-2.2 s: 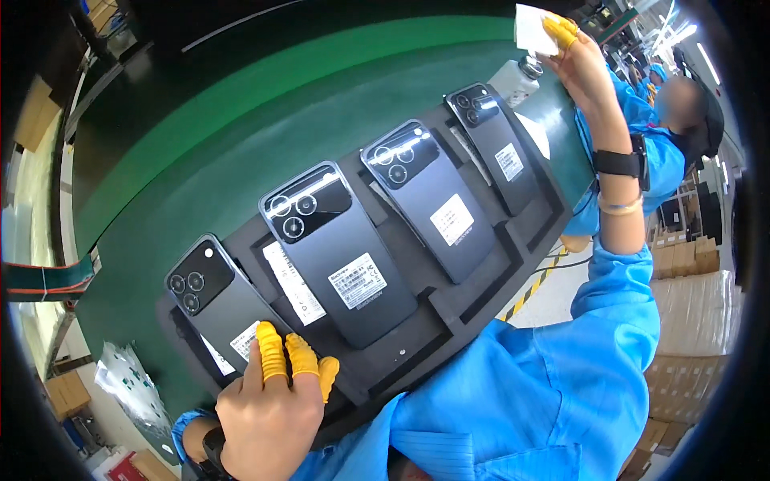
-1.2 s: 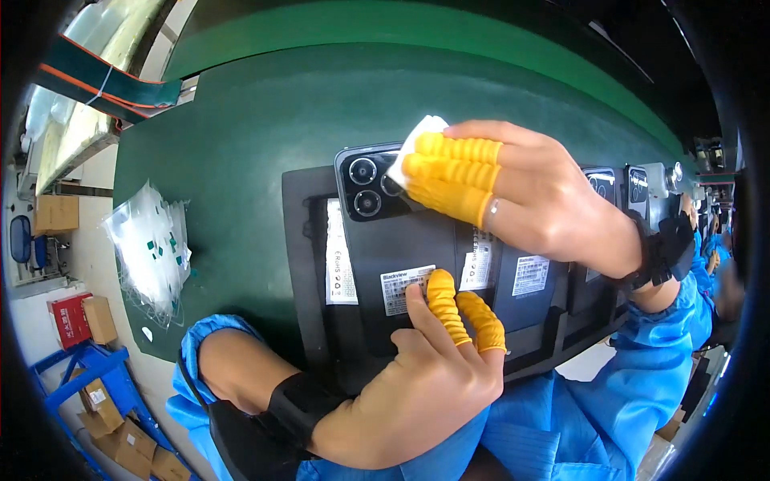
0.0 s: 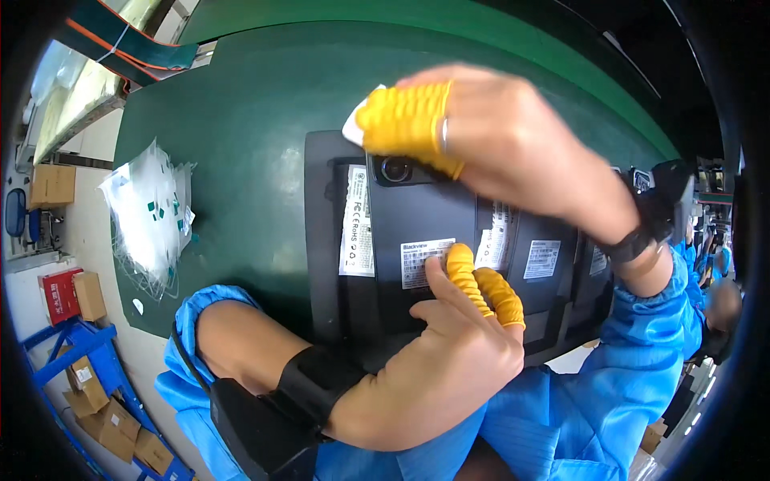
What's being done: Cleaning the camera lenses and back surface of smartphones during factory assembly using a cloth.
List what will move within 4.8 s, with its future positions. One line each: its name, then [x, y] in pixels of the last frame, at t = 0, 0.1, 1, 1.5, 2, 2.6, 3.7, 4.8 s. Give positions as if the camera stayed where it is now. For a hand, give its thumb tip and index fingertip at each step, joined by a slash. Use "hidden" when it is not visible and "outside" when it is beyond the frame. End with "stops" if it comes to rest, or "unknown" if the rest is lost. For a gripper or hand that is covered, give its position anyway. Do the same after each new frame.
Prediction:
white cleaning cloth: [365, 120] [388, 133] [404, 118] [435, 168] [454, 151] [418, 104] [468, 110] [437, 142]
right hand: [442, 146]/[411, 129] [457, 196]/[437, 185] [461, 143]/[438, 120] [475, 220]/[454, 205] [500, 162]/[481, 153] [458, 169]/[437, 143] [501, 113]/[484, 91] [485, 200]/[453, 172]

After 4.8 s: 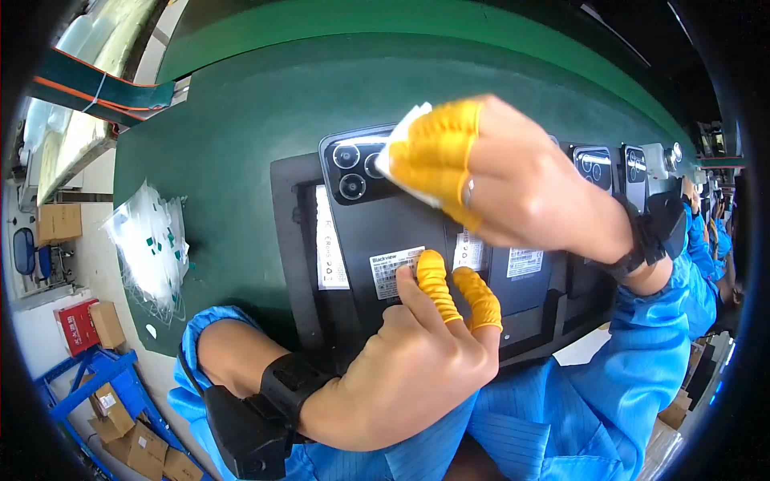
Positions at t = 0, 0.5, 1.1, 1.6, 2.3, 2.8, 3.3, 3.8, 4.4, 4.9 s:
white cleaning cloth: [402, 150] [445, 183] [419, 222] [412, 124] [367, 150] [345, 209] [353, 148] [369, 146] [348, 158] [354, 169]
left hand: [448, 317]/[449, 287] [446, 321]/[449, 294] [448, 323]/[450, 293] [436, 332]/[447, 303] [448, 339]/[458, 306] [448, 338]/[461, 302] [446, 338]/[461, 300] [443, 333]/[461, 297] [449, 340]/[465, 295] [449, 338]/[467, 296]
right hand: [459, 201]/[419, 178] [474, 217]/[456, 205] [485, 250]/[451, 227] [439, 128]/[411, 110] [437, 213]/[399, 176] [410, 271]/[424, 257] [426, 179]/[391, 161] [435, 181]/[405, 159] [414, 219]/[394, 216] [422, 236]/[403, 230]

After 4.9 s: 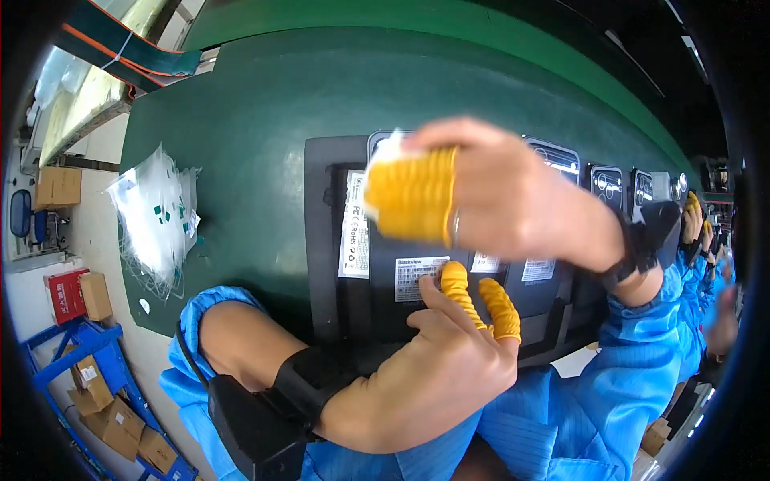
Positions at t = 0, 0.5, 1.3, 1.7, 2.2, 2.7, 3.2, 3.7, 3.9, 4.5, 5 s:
white cleaning cloth: [385, 159] [382, 118] [434, 145] [369, 140] [442, 124] [376, 138] [416, 128] [418, 171] [449, 115] [406, 120] [425, 133]
right hand: [445, 232]/[429, 224] [442, 138]/[427, 128] [485, 170]/[458, 153] [431, 168]/[391, 150] [468, 125]/[443, 108] [442, 173]/[405, 150] [474, 152]/[444, 124] [476, 206]/[451, 193] [485, 130]/[456, 109] [452, 187]/[423, 164] [459, 226]/[438, 210]

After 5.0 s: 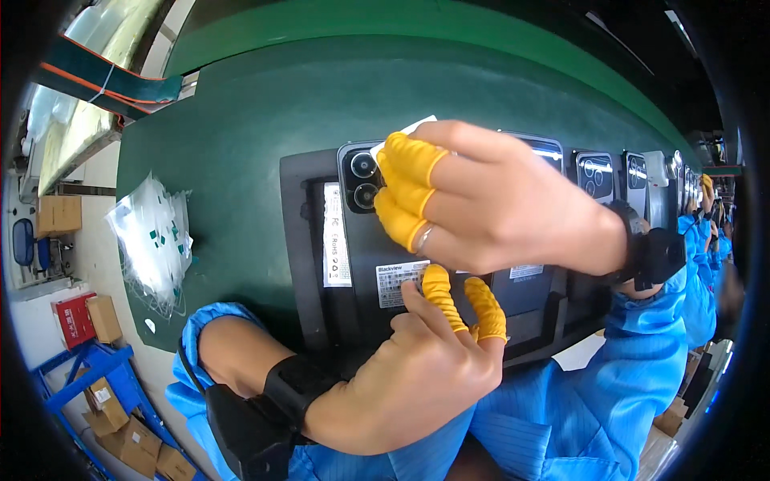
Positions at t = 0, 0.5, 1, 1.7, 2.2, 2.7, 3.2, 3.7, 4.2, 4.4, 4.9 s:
white cleaning cloth: [397, 139] [399, 139] [415, 134] [443, 195] [382, 149] [431, 129] [417, 182] [466, 189] [414, 138] [445, 154] [377, 154]
right hand: [439, 228]/[415, 214] [452, 195]/[428, 176] [462, 171]/[435, 151] [495, 222]/[469, 204] [419, 223]/[401, 201] [484, 150]/[458, 137] [458, 241]/[445, 226] [499, 180]/[479, 181] [467, 190]/[439, 173] [480, 191]/[472, 175] [410, 177]/[390, 171]

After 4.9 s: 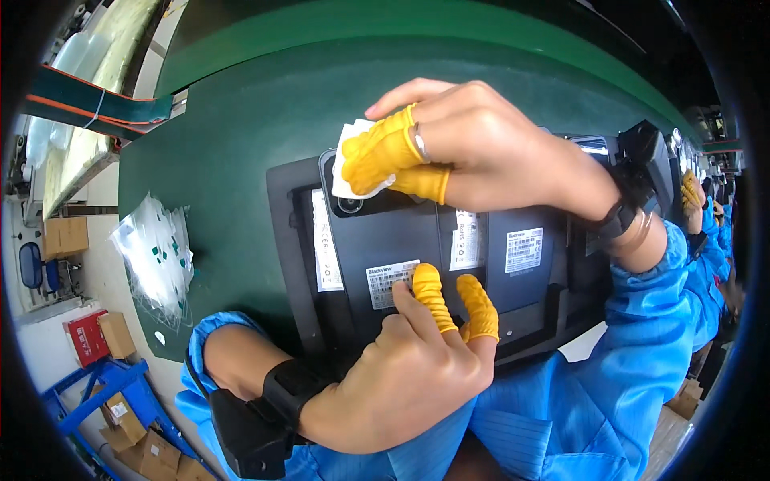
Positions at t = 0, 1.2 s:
white cleaning cloth: [355, 159] [389, 197]
right hand: [391, 179]/[369, 175] [444, 253]/[439, 237]

